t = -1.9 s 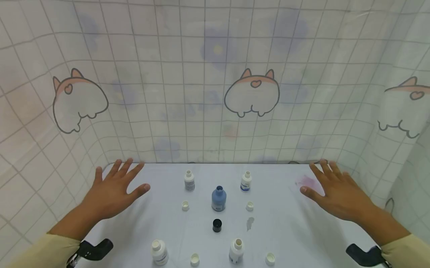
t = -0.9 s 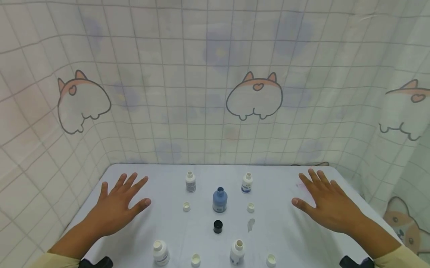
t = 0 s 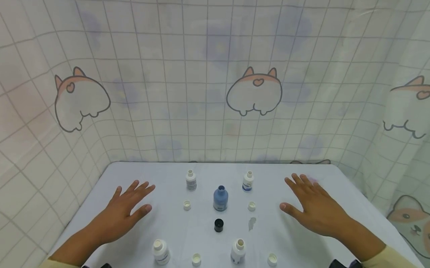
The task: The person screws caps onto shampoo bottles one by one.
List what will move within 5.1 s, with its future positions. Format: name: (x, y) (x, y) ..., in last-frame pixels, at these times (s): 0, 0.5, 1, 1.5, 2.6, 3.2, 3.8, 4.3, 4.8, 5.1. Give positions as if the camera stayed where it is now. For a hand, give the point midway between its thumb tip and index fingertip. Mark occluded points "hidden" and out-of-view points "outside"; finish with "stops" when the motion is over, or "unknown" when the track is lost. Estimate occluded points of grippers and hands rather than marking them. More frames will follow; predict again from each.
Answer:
left hand: (155, 194) (157, 203) (157, 224) (160, 235) (165, 246) stops
right hand: (280, 189) (274, 191) (269, 194) (266, 195) (253, 198) (243, 206) (238, 208) (231, 212) (224, 215) (220, 217)

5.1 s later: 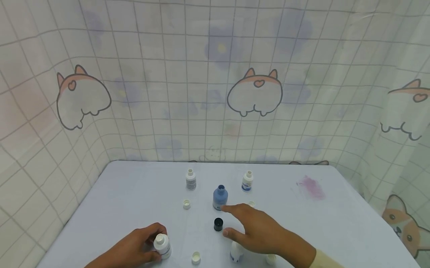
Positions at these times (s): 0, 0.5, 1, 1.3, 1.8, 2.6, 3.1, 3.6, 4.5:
right hand: (220, 216) (214, 218) (209, 222) unknown

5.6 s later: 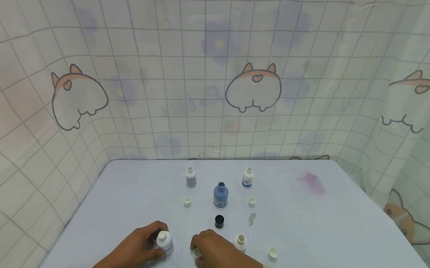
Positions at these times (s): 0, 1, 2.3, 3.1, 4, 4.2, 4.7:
white screw cap: (198, 254) (192, 245) (180, 235) (176, 231) (172, 232) (171, 232) (167, 231)
right hand: (195, 254) (187, 244) (176, 232) (172, 228) (168, 230) (167, 229) (164, 228)

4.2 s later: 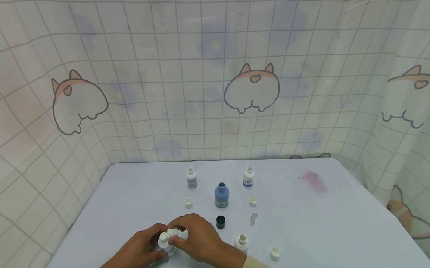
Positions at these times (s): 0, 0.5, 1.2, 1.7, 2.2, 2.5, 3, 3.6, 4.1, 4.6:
white screw cap: (173, 233) (168, 233) (163, 233) stops

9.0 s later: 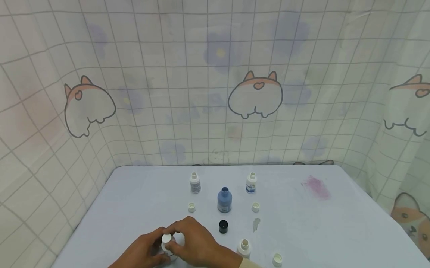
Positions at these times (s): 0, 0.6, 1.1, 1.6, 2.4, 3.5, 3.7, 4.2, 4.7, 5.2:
white plastic bottle: (169, 249) (168, 250) (168, 250) (168, 250) (167, 247) (164, 238) (164, 237) (162, 233) (160, 231) (158, 228)
white screw cap: (167, 238) (166, 239) (166, 239) (166, 238) (165, 239) (161, 230) (160, 228) (158, 225) (157, 222) (155, 220)
left hand: (175, 241) (175, 242) (175, 241) (175, 241) (175, 242) (169, 235) (168, 235) (166, 231) (164, 228) (162, 225)
right hand: (166, 235) (166, 236) (166, 236) (166, 236) (169, 234) (175, 235) (177, 233) (182, 231) (190, 228) (195, 227)

